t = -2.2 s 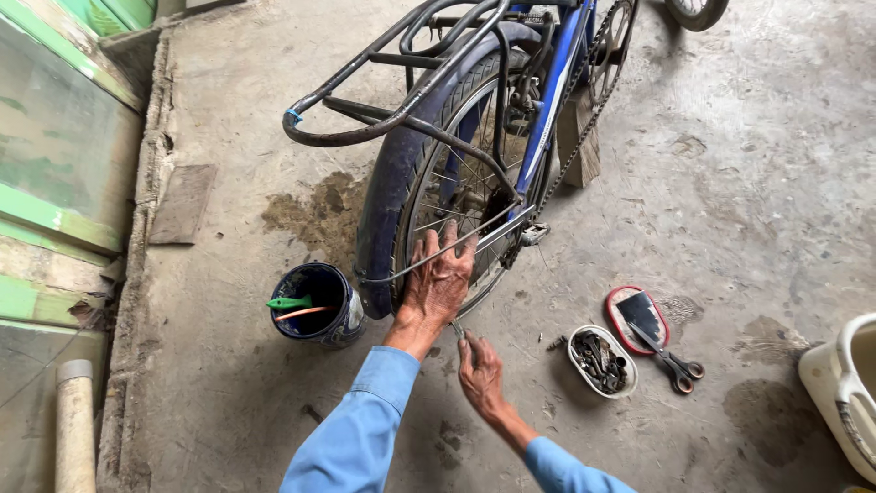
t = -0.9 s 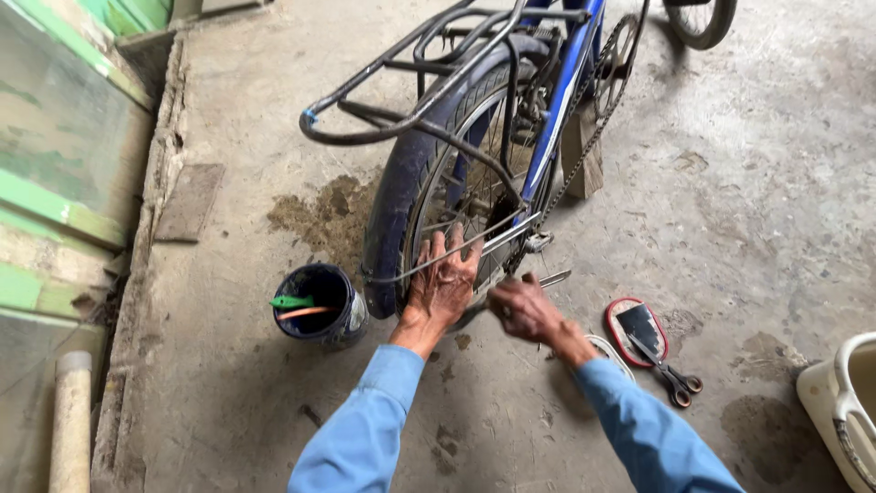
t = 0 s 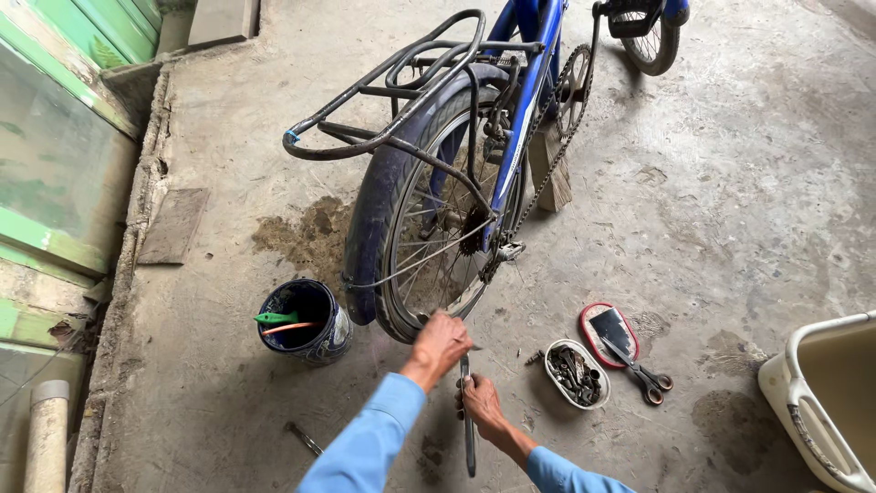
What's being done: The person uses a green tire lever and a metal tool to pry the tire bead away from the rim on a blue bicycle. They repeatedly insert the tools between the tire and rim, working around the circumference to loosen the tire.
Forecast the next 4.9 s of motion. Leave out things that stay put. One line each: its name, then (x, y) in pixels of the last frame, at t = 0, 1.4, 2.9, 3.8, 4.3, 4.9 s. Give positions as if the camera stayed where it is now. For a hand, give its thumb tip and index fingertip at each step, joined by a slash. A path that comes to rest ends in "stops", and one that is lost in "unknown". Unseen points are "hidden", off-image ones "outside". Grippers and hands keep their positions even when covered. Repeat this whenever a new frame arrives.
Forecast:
blue folding bicycle: (509, 157) (505, 156) (498, 164) (488, 175) (494, 172) (495, 173)
flat metal tire lever: (468, 415) (410, 444) (410, 444) (410, 444) (410, 444) (462, 394)
dark steel tire lever: (465, 346) (476, 371) (439, 375) (443, 409) stops
left hand: (463, 336)/(455, 333) (419, 325)/(406, 324) (414, 336)/(408, 327) stops
right hand: (466, 374)/(459, 387) (465, 362)/(467, 348) (427, 373)/(431, 353) (438, 409)/(424, 389) (423, 446)/(423, 438) (464, 388)/(464, 377)

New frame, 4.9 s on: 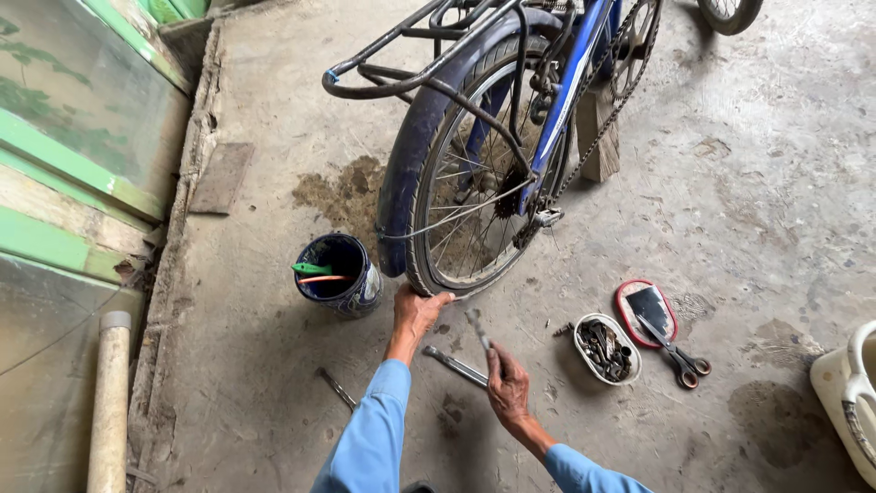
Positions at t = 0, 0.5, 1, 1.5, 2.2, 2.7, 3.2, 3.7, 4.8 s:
flat metal tire lever: (490, 356) (471, 342) (460, 340) (455, 340) (459, 336) (494, 307) (511, 287) (487, 333) (457, 335)
right hand: (492, 351)/(493, 342) (475, 352)/(476, 341) (461, 351)/(463, 338) (454, 352)/(457, 339) (459, 344)/(458, 331) (498, 314)/(496, 315) (516, 284)/(521, 292) (486, 337)/(482, 323) (451, 339)/(457, 322)

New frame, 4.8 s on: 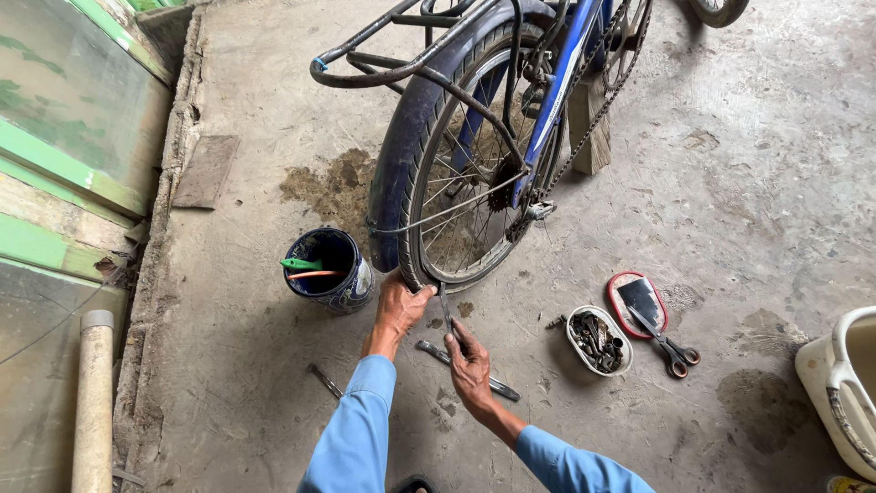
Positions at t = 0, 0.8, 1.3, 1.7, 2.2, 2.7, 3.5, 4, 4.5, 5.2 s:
flat metal tire lever: (453, 333) (449, 331) (491, 284) (513, 299) (474, 331) (471, 328) (462, 327) (521, 277) (517, 292) (484, 329)
left hand: (433, 289)/(427, 278) (432, 290)/(426, 277) (442, 296)/(427, 269) (435, 294)/(406, 287) (457, 291)/(431, 269) (443, 292)/(436, 281) (441, 292)/(435, 281) (449, 301)/(433, 280) (448, 298)/(429, 270) (463, 295)/(446, 282)
right hand: (447, 337)/(453, 319) (442, 333)/(448, 315) (495, 288)/(483, 287) (507, 294)/(505, 301) (469, 336)/(469, 319) (465, 332)/(469, 313) (452, 324)/(458, 308) (492, 282)/(491, 283) (498, 288)/(507, 298) (480, 331)/(482, 318)

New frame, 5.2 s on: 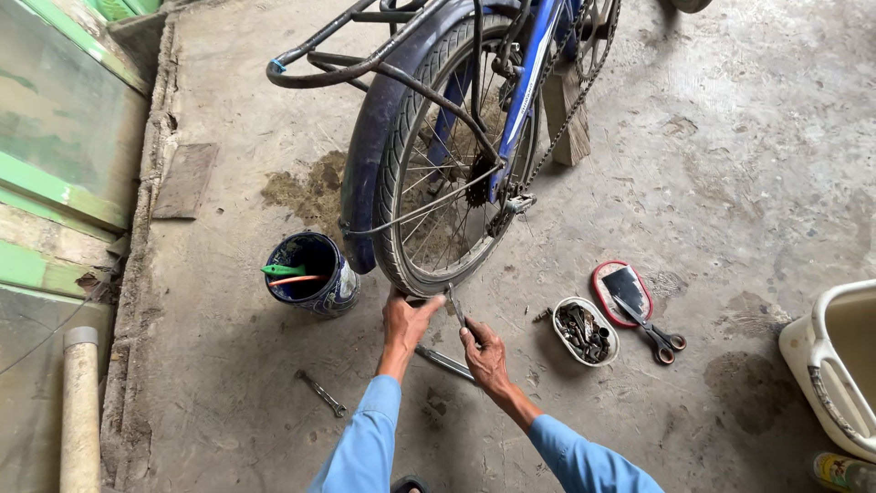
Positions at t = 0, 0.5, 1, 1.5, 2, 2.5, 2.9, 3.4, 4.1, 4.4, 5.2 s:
flat metal tire lever: (467, 329) (466, 331) (455, 328) (450, 327) (449, 325) (488, 262) (504, 290) (477, 313) (477, 316) (477, 322) (475, 325)
left hand: (441, 296)/(424, 284) (423, 277)/(401, 286) (427, 292)/(409, 275) (419, 294)/(413, 287) (420, 297)/(414, 287) (428, 303)/(415, 289) (424, 295)/(407, 283) (436, 294)/(426, 291) (436, 299)/(423, 296) (420, 294)/(412, 289) (416, 292)/(407, 290)
right hand: (463, 331)/(465, 317) (464, 334)/(464, 320) (450, 331)/(451, 319) (445, 328)/(446, 316) (443, 323)/(441, 318) (476, 266)/(470, 266) (498, 286)/(497, 296) (478, 317)/(474, 307) (480, 322)/(478, 314) (478, 326)/(478, 317) (475, 329)/(476, 319)

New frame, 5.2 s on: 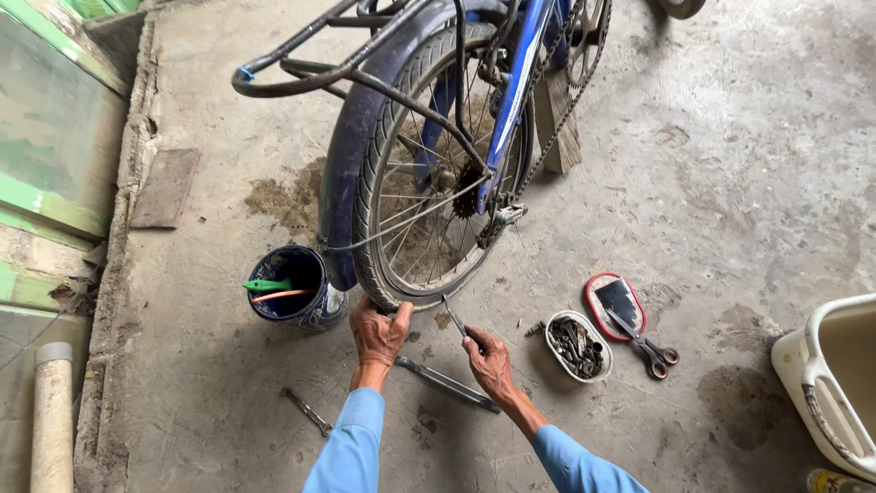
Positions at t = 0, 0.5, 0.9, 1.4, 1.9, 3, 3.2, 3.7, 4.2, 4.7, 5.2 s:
blue folding bicycle: (501, 133) (504, 129) (504, 126) (503, 126) (501, 128) (502, 131) (502, 134) (502, 133) (504, 126) (509, 94) (521, 59)
flat metal tire lever: (465, 334) (473, 338) (471, 344) (463, 334) (461, 332) (473, 300) (473, 276) (486, 318) (538, 187) (548, 18) (531, 7)
left hand: (404, 303)/(395, 301) (417, 303)/(403, 295) (427, 308)/(411, 304) (424, 306)/(416, 299) (425, 307)/(419, 299) (424, 313)/(419, 308) (430, 315)/(421, 308) (430, 307)/(423, 306) (428, 308)/(417, 307) (436, 334)/(426, 330) (455, 171)/(470, 144)
right hand: (466, 339)/(466, 328) (471, 340)/(474, 331) (468, 346)/(473, 335) (460, 336)/(461, 324) (458, 335)/(459, 323) (461, 301)/(467, 310) (468, 285)/(468, 290) (481, 314)/(483, 325) (527, 181)/(526, 175) (528, 18)/(534, 33) (509, 14)/(514, 30)

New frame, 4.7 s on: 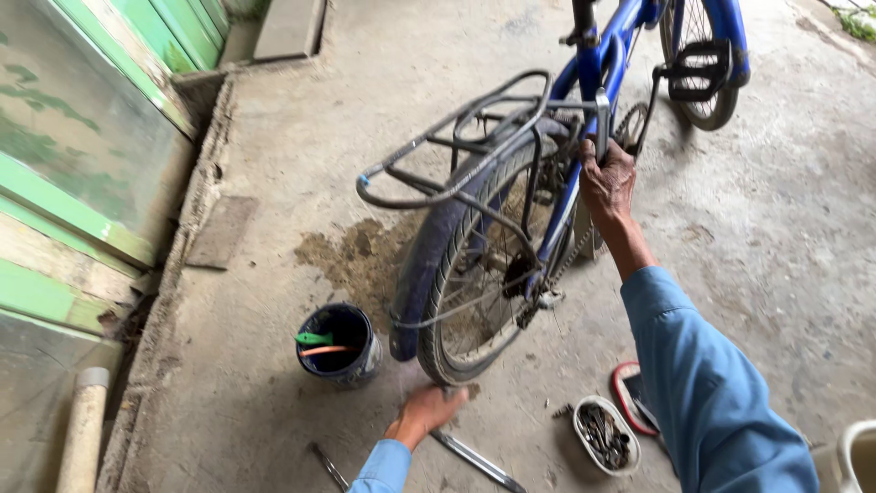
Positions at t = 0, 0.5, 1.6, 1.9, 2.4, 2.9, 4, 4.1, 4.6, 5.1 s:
blue folding bicycle: (561, 199) (574, 171) (572, 103) (569, 104) (568, 125) (571, 113) (602, 117) (602, 111) (615, 106) (622, 112)
flat metal tire lever: (602, 144) (586, 130) (496, 387) hidden hidden hidden hidden hidden hidden hidden
left hand: (472, 410)/(459, 403) (542, 293)/(550, 265) (488, 158)/(480, 134) (485, 171)/(480, 142) (501, 192)/(495, 155) (522, 217)/(522, 175) (444, 179)/(483, 151) (445, 179)/(484, 145) (478, 186)/(486, 132) (544, 124)/(547, 94)
right hand: (586, 142)/(589, 152) (566, 134)/(568, 145) (492, 362)/(489, 381) (565, 272)/(558, 287) (584, 122)/(586, 124) (557, 139)/(557, 138) (579, 120)/(588, 144) (577, 118)/(586, 142) (571, 109)/(572, 127) (581, 131)/(575, 134)

